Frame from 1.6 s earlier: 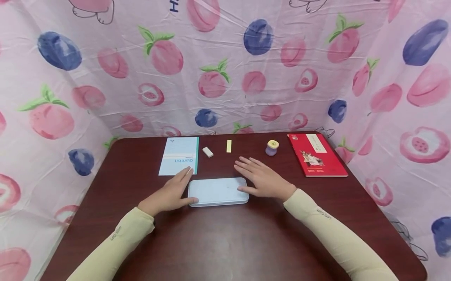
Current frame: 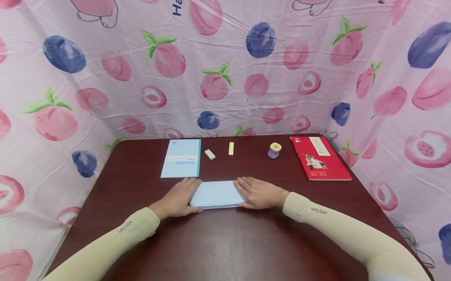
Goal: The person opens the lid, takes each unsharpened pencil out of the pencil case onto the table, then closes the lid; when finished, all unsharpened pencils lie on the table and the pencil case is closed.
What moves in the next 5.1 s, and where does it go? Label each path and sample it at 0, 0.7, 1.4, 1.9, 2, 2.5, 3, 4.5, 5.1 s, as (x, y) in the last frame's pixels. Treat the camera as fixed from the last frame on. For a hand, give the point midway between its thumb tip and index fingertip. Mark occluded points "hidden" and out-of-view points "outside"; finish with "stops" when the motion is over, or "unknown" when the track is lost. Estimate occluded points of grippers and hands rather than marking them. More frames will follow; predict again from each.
light blue pencil case: (220, 194) (220, 192) (220, 184) stops
black pencil: hidden hidden (219, 186) (219, 186) (219, 186) (219, 186) (219, 187) (226, 185) (272, 179)
right hand: (241, 195) (243, 183) (242, 162) (244, 162) (247, 161) (248, 183) (247, 191) (258, 186) (301, 181)

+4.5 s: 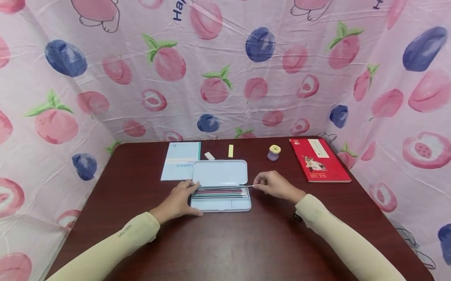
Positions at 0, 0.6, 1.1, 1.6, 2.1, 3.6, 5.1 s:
black pencil: (227, 187) (272, 181) (276, 184) stops
right hand: (258, 188) (301, 183) (305, 183) (299, 184) (288, 178) (244, 192) (247, 192)

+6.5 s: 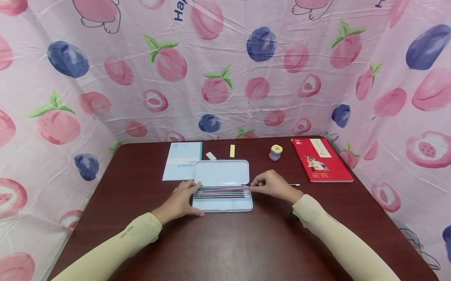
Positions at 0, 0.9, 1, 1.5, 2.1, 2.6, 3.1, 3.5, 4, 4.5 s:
red pencil: (226, 189) (275, 185) (278, 186) (277, 188) (275, 189) (284, 190) stops
right hand: (255, 190) (302, 186) (306, 187) (304, 191) (300, 190) (272, 186) (249, 190) (248, 193) stops

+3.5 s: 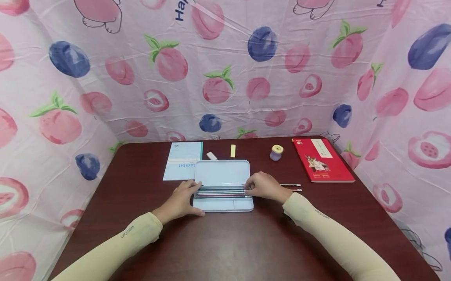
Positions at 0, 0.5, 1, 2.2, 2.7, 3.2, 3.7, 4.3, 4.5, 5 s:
pinkish red striped pencil: (223, 195) (223, 195) (223, 195) (222, 195) (229, 192) (256, 190) (280, 191) (277, 195) stops
right hand: (248, 193) (249, 193) (249, 195) (250, 193) (259, 191) (285, 188) (311, 191) (306, 197) (305, 197) (280, 188)

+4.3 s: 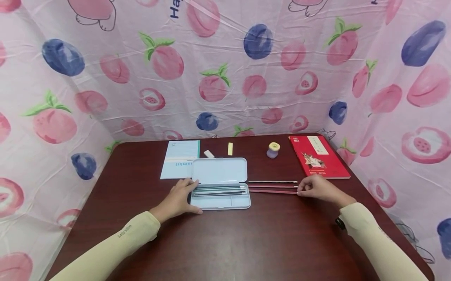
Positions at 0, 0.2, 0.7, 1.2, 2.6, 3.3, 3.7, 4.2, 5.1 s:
teal green pencil: (221, 188) (221, 188) (221, 188) (221, 188) (220, 189) (221, 188) (234, 188) (264, 188) (274, 195)
right hand: (302, 194) (301, 194) (277, 185) (248, 187) (246, 193) (249, 190) (263, 187) (293, 189) (304, 198)

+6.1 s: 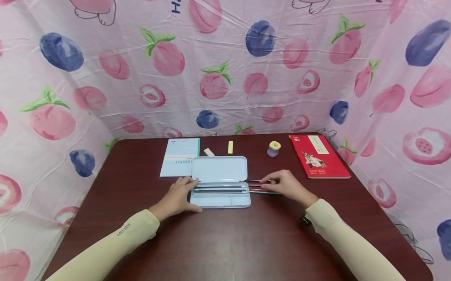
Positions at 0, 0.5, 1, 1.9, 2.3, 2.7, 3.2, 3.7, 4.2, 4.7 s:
black striped pencil: (221, 191) (221, 191) (221, 191) (220, 190) (225, 189) (242, 188) (272, 188) (279, 196) (275, 200) (275, 199)
right hand: (266, 186) (247, 189) (246, 191) (247, 191) (253, 189) (273, 185) (301, 188) (310, 195) (304, 201) (289, 192)

